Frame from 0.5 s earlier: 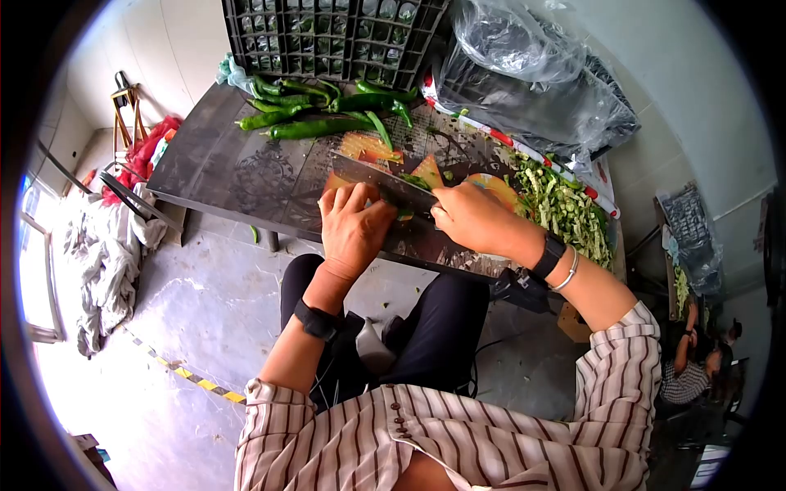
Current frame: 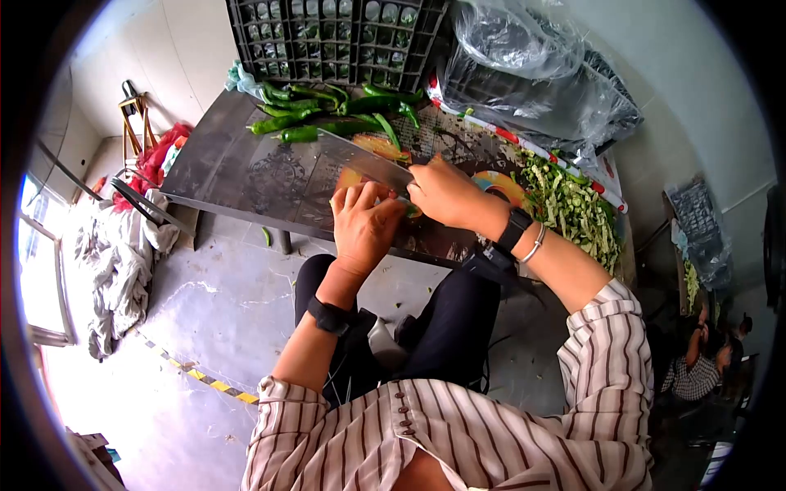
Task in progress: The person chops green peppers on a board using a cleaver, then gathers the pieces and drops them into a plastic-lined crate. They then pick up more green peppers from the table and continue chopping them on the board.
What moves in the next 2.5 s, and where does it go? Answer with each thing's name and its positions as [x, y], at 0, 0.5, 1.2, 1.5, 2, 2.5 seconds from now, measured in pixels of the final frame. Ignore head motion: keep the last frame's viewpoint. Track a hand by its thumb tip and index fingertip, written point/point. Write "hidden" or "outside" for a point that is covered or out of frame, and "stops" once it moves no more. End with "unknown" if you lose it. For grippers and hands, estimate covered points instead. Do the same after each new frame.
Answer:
steel cleaver: [368, 162] [377, 174] [383, 174] [374, 174] [382, 182] [378, 185]
green pepper piece: [409, 210] [409, 214] [406, 215] [405, 215] [402, 212] [387, 209]
left hand: [399, 207]/[397, 203] [398, 210]/[398, 207] [399, 209]/[398, 205] [392, 211]/[391, 203] [387, 212]/[384, 204] [375, 214]/[374, 206]
right hand: [409, 184]/[421, 183] [421, 198]/[433, 199] [425, 199]/[437, 199] [417, 195]/[427, 194] [430, 203]/[441, 203] [424, 203]/[435, 202]

